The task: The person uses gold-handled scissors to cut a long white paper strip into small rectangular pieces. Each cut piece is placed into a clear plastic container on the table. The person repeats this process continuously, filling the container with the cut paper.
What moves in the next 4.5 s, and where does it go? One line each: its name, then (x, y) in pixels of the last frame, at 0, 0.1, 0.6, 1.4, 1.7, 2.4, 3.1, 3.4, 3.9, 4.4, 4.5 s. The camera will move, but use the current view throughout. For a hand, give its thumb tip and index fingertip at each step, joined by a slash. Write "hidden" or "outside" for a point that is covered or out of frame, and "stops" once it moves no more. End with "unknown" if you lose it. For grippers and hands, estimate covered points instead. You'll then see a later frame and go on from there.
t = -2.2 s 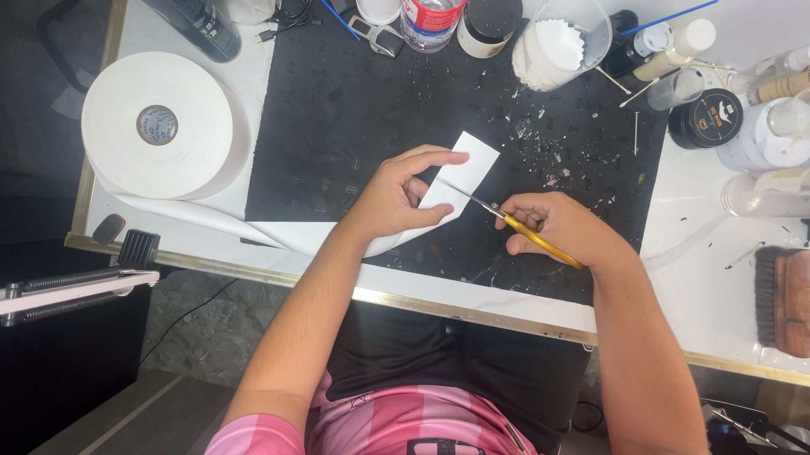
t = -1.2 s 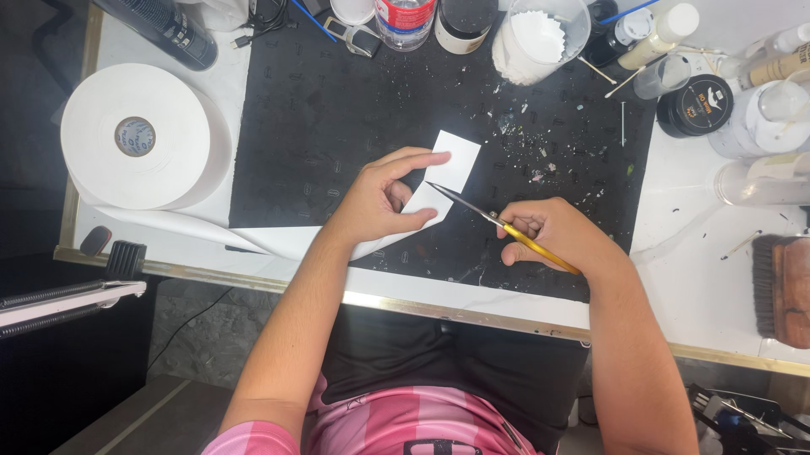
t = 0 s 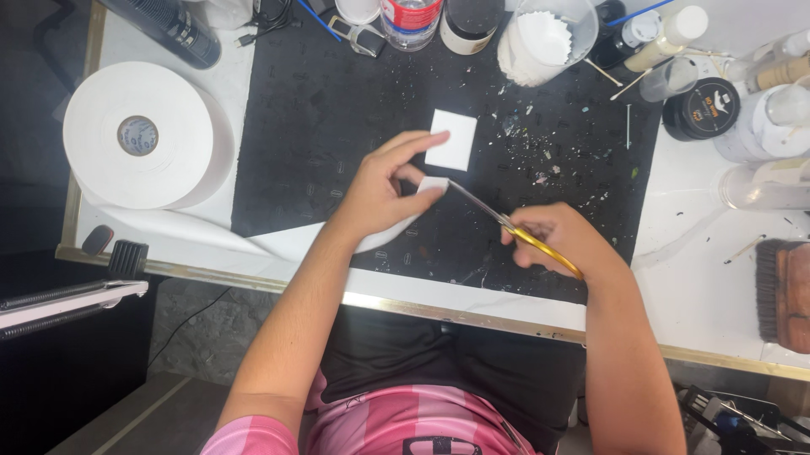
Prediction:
gold-handled scissors: (509, 225) (548, 236) (592, 223) (562, 236) (536, 248) (486, 238) (421, 182) (418, 179) (453, 201) (608, 223) (623, 225)
long white paper strip: (285, 241) (281, 253) (281, 253) (238, 300) (241, 293) (252, 205) (248, 194) (244, 192) (246, 196) (176, 284) (176, 284)
small white paper piece: (451, 139) (461, 117) hidden hidden hidden hidden hidden hidden hidden hidden hidden
small white paper piece: hidden hidden hidden hidden hidden hidden hidden hidden (429, 113) (499, 66) (554, 29)
left hand: (439, 195)/(449, 136) (451, 159)/(458, 114) (584, 71)/(545, 57) (341, 241)/(334, 211) (350, 219)/(328, 183) (406, 161)/(442, 126) (402, 164)/(437, 110) (403, 162)/(436, 108) (404, 167)/(439, 98) (489, 87)/(506, 49) (547, 41)/(557, 17)
right hand: (509, 252)/(510, 244) (551, 255)/(526, 247) (608, 257)/(552, 227) (554, 234)/(543, 219) (534, 263)/(520, 235) (492, 256)/(485, 249) (426, 204)/(441, 210) (424, 201)/(442, 209) (465, 239)/(474, 233) (603, 251)/(558, 232) (608, 252)/(561, 233)

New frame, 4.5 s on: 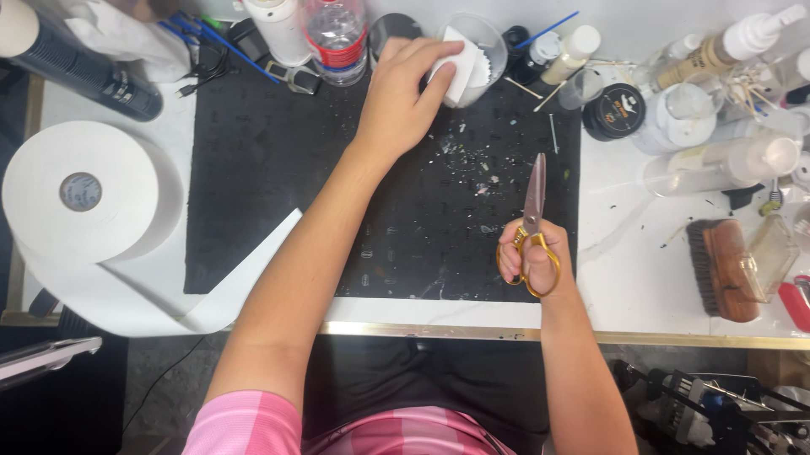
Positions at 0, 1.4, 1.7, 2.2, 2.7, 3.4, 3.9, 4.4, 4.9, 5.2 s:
gold-handled scissors: (530, 227) (540, 224) (539, 225) (539, 222) (527, 211) (545, 214) stops
clear plastic container of paper pieces: (473, 59) (473, 59) (457, 88) (465, 75) (436, 72) (493, 197) (442, 199) (433, 208) (432, 204) (425, 205)
left hand: (451, 74)/(456, 53) (450, 70)/(453, 59) (442, 71)/(448, 57) (472, 105)/(463, 97) (289, 255)/(266, 222) (463, 236)/(460, 223) (362, 237)/(352, 213) (402, 183)/(403, 177) (411, 181)/(406, 174) (413, 218)/(412, 208)
right hand: (542, 253)/(504, 241) (545, 248)/(509, 238) (545, 250)/(509, 238) (540, 249)/(508, 232) (512, 234)/(535, 212) (480, 266)/(549, 181) (413, 245)/(459, 156) (409, 254)/(450, 177) (412, 254)/(437, 200) (413, 250)/(445, 191)

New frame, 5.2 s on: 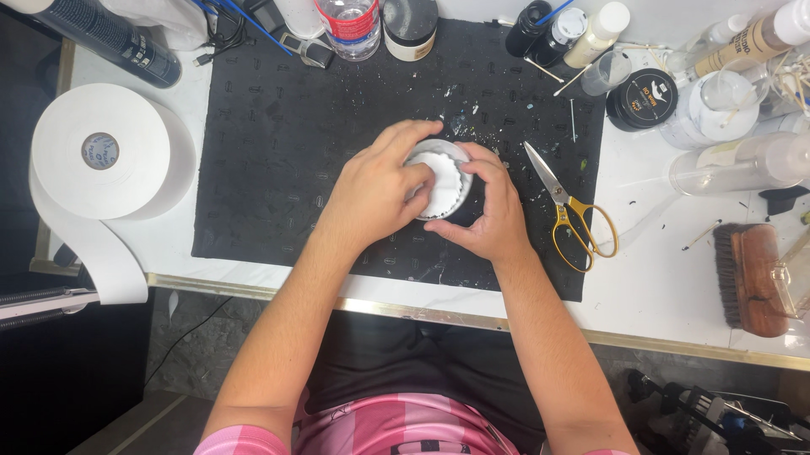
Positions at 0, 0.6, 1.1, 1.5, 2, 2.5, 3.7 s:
clear plastic container of paper pieces: (438, 181) (429, 182) (455, 163) (455, 177) (435, 178) (475, 132) (457, 71)
left hand: (423, 194)/(423, 182) (418, 185)/(420, 177) (452, 218)/(416, 137) (452, 223)/(428, 157) (447, 221)/(405, 154) (380, 210)/(357, 168) (197, 204)/(79, 139)
right hand: (422, 226)/(459, 168) (420, 228)/(448, 184) (462, 206)/(482, 166) (449, 223)/(457, 181) (428, 227)/(441, 190) (459, 174)/(507, 125) (418, 190)/(427, 166)

